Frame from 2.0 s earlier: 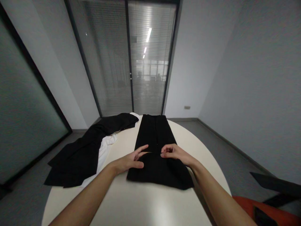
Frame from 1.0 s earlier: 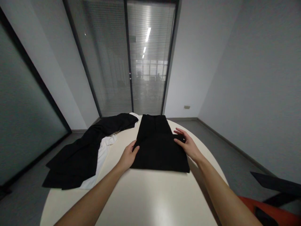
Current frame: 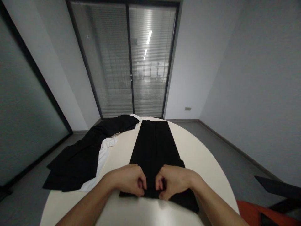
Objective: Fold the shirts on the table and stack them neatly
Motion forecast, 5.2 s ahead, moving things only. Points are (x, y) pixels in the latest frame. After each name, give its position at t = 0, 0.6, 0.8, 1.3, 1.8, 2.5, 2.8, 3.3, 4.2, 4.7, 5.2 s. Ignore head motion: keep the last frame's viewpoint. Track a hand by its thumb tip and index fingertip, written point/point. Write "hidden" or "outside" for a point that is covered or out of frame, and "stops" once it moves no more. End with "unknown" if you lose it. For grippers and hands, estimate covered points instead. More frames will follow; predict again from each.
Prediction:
black trousers: (156, 156) (156, 165) (156, 164) (155, 159) (155, 158) (155, 157) (155, 157) (155, 167) (156, 167) (156, 164) (156, 163)
left hand: (140, 193)/(146, 194) (141, 169)/(142, 163) (139, 167)/(142, 164) (137, 153)/(141, 143) (137, 149)/(138, 139) (136, 149)/(138, 141) (137, 149)/(138, 140) (142, 163)/(144, 158) (137, 147)/(140, 142) (137, 144)/(139, 137) (137, 150)/(139, 143)
right hand: (162, 201)/(157, 193) (173, 175)/(173, 168) (173, 172)/(172, 167) (168, 152)/(166, 149) (169, 150)/(166, 145) (155, 202)/(152, 188) (157, 194)/(153, 189) outside/(161, 223) (172, 144)/(171, 143) (172, 143)/(168, 141) (167, 153)/(167, 153)

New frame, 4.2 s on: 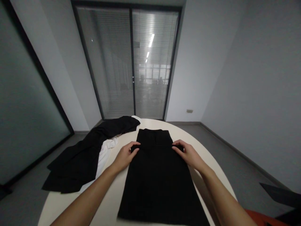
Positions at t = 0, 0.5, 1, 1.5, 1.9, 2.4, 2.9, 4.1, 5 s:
black trousers: (157, 171) (156, 168) (156, 167) (156, 168) (156, 167) (156, 166) (156, 162) (157, 158) (156, 176)
left hand: (138, 150)/(140, 145) (137, 147)/(139, 140) (138, 153)/(140, 146) (136, 152)/(136, 144) (139, 149)/(139, 141) (141, 150)/(141, 146) (141, 140)/(141, 135) (152, 194)/(160, 177) (141, 223)/outside
right hand: (173, 148)/(172, 147) (173, 146)/(169, 144) (168, 157)/(168, 157) (175, 149)/(176, 145) (170, 148)/(171, 146) (169, 150)/(168, 146) (170, 140)/(167, 138) (169, 149)/(168, 143) (178, 167)/(170, 155)

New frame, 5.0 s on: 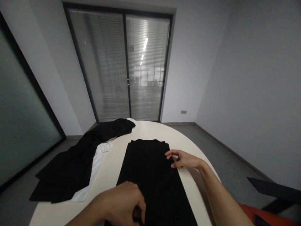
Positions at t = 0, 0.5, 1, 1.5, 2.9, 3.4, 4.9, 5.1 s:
black trousers: (151, 177) (150, 180) (149, 179) (150, 178) (149, 176) (147, 173) (149, 175) (150, 165)
left hand: (136, 225)/outside (134, 154)/(137, 148) (130, 150)/(129, 147) (130, 151)/(132, 148) (134, 144)/(136, 141) (130, 141)/(129, 136) (130, 148)/(132, 142) (132, 140)/(134, 135)
right hand: (172, 166)/(165, 156) (166, 149)/(168, 147) (163, 150)/(167, 147) (161, 157)/(158, 152) (152, 149)/(147, 145) (150, 140)/(147, 135) (164, 146)/(164, 139) (164, 139)/(163, 136)

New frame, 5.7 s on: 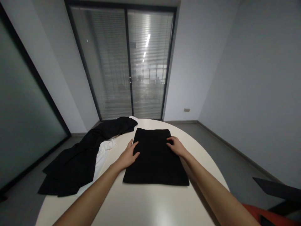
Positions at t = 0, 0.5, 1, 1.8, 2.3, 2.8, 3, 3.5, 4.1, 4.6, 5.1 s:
black trousers: (154, 156) (154, 156) (154, 156) (154, 157) (154, 157) (154, 157) (155, 156) (153, 164) (151, 180) stops
left hand: (138, 152)/(138, 142) (131, 173)/(133, 150) (128, 180)/(131, 156) (127, 186)/(135, 169) (153, 187)/(158, 167) (146, 189)/(154, 172) (138, 183)/(142, 179) (134, 195)/(137, 194) (147, 184)/(149, 161) (141, 167)/(141, 154) (138, 151)/(137, 149)
right hand: (168, 144)/(167, 140) (174, 163)/(175, 151) (185, 182)/(175, 167) (184, 184)/(179, 177) (155, 171)/(148, 157) (158, 190)/(155, 166) (164, 188)/(161, 176) (164, 196)/(161, 193) (153, 176)/(148, 160) (158, 153)/(158, 145) (166, 145)/(168, 141)

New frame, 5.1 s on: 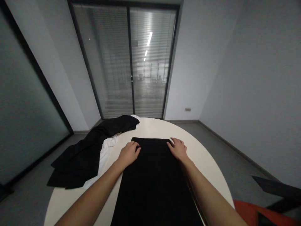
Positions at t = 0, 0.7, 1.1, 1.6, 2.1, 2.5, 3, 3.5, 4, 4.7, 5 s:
black trousers: (153, 177) (153, 175) (153, 175) (153, 175) (154, 169) (154, 169) (154, 182) (155, 185) (154, 186) (152, 167) (152, 167)
left hand: (140, 148)/(139, 147) (134, 145)/(135, 141) (134, 144)/(136, 139) (133, 143)/(134, 141) (134, 133)/(135, 131) (135, 138)/(135, 137) (123, 176)/(124, 170) (121, 194)/(125, 186) (129, 153)/(130, 154) (134, 148)/(132, 145) (132, 147)/(131, 145)
right hand: (167, 143)/(169, 140) (166, 145)/(166, 140) (168, 144)/(168, 140) (168, 146)/(167, 141) (173, 138)/(171, 134) (175, 143)/(172, 139) (186, 175)/(180, 166) (187, 190)/(174, 181) (174, 154)/(178, 159) (171, 148)/(172, 147) (171, 147)/(172, 150)

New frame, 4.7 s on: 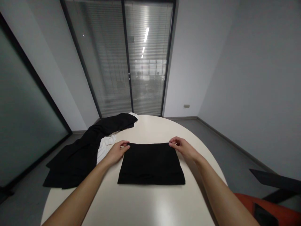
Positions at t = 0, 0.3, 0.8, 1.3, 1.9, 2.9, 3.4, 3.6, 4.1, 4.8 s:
left hand: (131, 145)/(130, 143) (130, 144)/(129, 142) (131, 146)/(130, 144) (130, 143)/(126, 143) (130, 154)/(127, 147) (125, 168)/(127, 152) (145, 164)/(146, 144) (145, 174)/(147, 150) (145, 173)/(145, 147) (146, 173)/(145, 148)
right hand: (169, 144)/(170, 143) (169, 143)/(170, 146) (168, 145)/(173, 146) (169, 143)/(177, 151) (173, 157)/(178, 151) (177, 171)/(180, 158) (155, 157)/(153, 143) (151, 172)/(148, 149) (151, 173)/(149, 149) (154, 171)/(156, 145)

